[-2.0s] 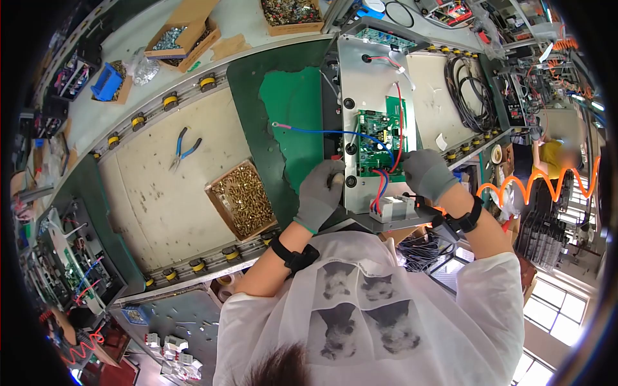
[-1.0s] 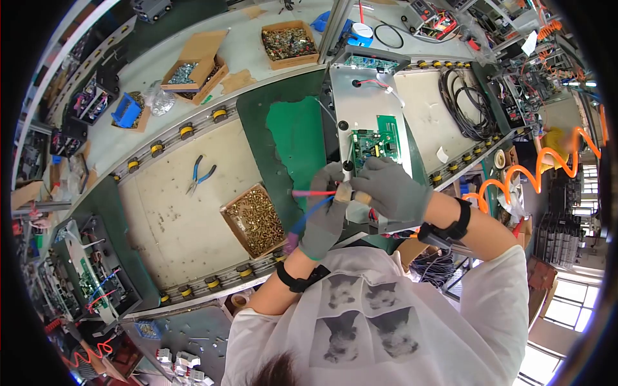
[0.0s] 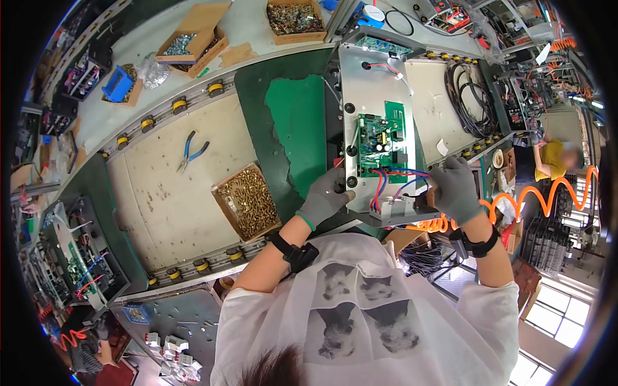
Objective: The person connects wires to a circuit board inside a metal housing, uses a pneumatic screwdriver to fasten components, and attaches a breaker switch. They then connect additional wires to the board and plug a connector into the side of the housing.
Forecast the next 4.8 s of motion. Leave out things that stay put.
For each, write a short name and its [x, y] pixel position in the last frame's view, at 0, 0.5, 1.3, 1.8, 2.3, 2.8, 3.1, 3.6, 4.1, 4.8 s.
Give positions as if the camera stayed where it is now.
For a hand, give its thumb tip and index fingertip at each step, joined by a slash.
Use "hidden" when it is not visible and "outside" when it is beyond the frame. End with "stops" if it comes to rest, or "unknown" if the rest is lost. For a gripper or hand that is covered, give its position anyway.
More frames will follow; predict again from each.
red and blue wire pair: [413, 175] [401, 176] [391, 184] [392, 183] [398, 179] [383, 193] [380, 192] [368, 182] [366, 187] [365, 188]
left hand: [352, 196]/[349, 177] [365, 197]/[354, 172] [363, 185]/[353, 165] [365, 194]/[354, 162] [366, 185]/[354, 171] [362, 187]/[357, 173] [360, 188]/[355, 168] [344, 187]/[349, 178] [329, 180]/[334, 177] [356, 181]/[360, 175]
right hand: [441, 186]/[437, 182] [422, 193]/[422, 188] [416, 194]/[414, 196] [408, 190]/[409, 198] [411, 194]/[414, 198] [401, 197]/[404, 199] [403, 194]/[405, 196] [394, 186]/[399, 188] [400, 190]/[393, 190] [384, 190]/[387, 192]

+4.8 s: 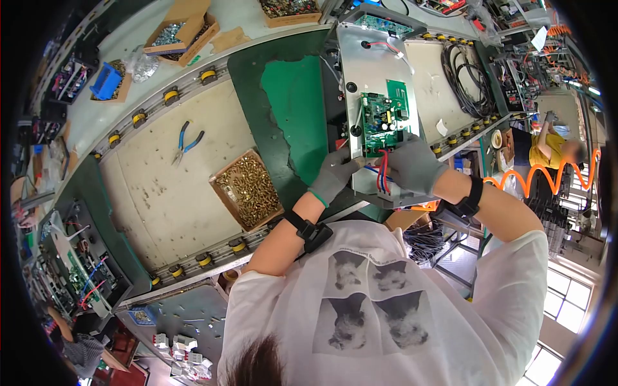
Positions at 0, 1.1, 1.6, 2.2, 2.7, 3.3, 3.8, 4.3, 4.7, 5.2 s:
metal housing with green circuit board: [379, 108] [379, 108] [381, 111] [382, 109] [371, 120] stops
red and blue wire pair: [372, 169] [366, 165] [362, 166] [375, 189] stops
thin white sleeved wire: hidden [365, 118] [365, 118] [365, 118] [365, 118] [349, 139] [350, 139] [354, 137] [352, 131] [357, 127]
left hand: [362, 162]/[365, 156] [330, 152]/[335, 148] [331, 163]/[333, 154] [343, 155]/[343, 147] [332, 130]/[331, 119] [349, 174]/[347, 164] [341, 172]/[342, 171] [342, 160]/[335, 147] [348, 163]/[345, 154] [348, 165]/[345, 154]
right hand: [392, 170]/[395, 172] [409, 174]/[404, 155] [414, 189]/[411, 176] [396, 202]/[404, 200] [423, 198]/[431, 194] [350, 115]/[356, 110] [356, 114]/[354, 108] [374, 93]/[371, 88] [381, 96]/[374, 91] [388, 109]/[384, 105]

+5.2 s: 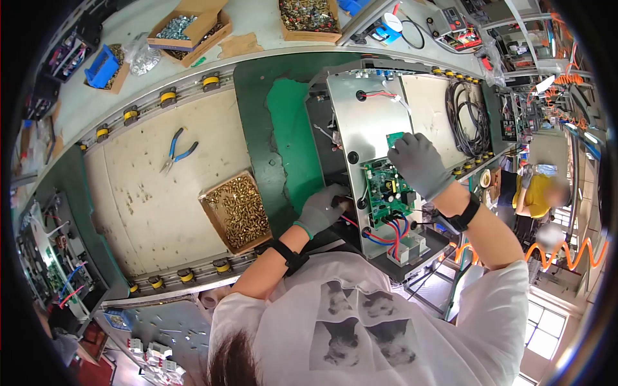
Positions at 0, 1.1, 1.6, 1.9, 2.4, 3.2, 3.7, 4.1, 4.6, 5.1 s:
thin red lead with white connector: [382, 94] [382, 94] [382, 94] [382, 94] [382, 94] [383, 95] [389, 97] [384, 96] [367, 107] [361, 95]
left hand: [346, 205]/[345, 193] [344, 204]/[343, 192] [343, 205]/[343, 192] [344, 206]/[343, 192] [344, 206]/[343, 191] [306, 212]/[306, 197] [392, 147]/[392, 123] [354, 108]/[353, 89] [359, 106]/[353, 100] [344, 91]/[346, 56]
right hand: [398, 159]/[396, 154] [395, 155]/[388, 150] [404, 160]/[393, 157] [405, 160]/[395, 156] [401, 159]/[394, 155] [398, 106]/[396, 94] [400, 104]/[395, 92] [394, 103]/[386, 91] [373, 115]/[367, 103] [360, 94]/[356, 100]

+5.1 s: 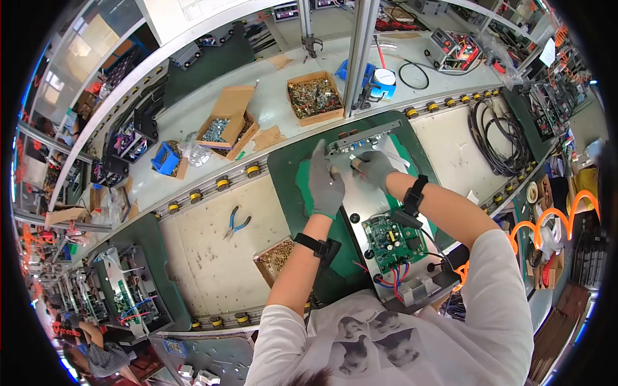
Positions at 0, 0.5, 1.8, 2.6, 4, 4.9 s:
gray ribbon cable: [391, 152] [391, 152] [391, 160] [370, 198] [366, 180] [363, 183]
left hand: [331, 168]/[320, 143] [340, 172]/[323, 142] [319, 240]/[311, 223] [374, 257]/[371, 245] [342, 249]/[341, 239] [363, 269]/[364, 269]
right hand: [353, 163]/[354, 169] [349, 158]/[347, 164] [408, 175]/[416, 173] [364, 227]/[370, 229] [383, 222]/[380, 219] [375, 224]/[376, 217]

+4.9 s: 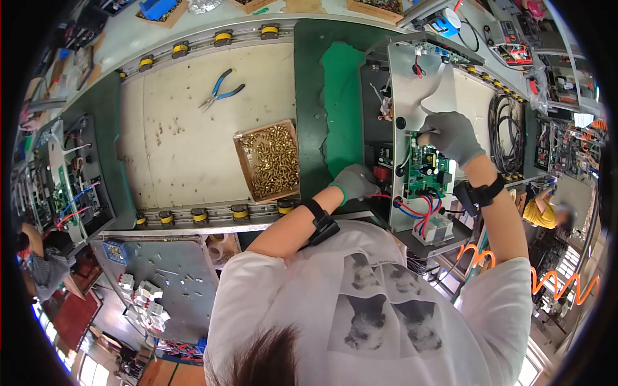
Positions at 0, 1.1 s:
left hand: [374, 187]/[372, 187] [372, 173]/[372, 169]

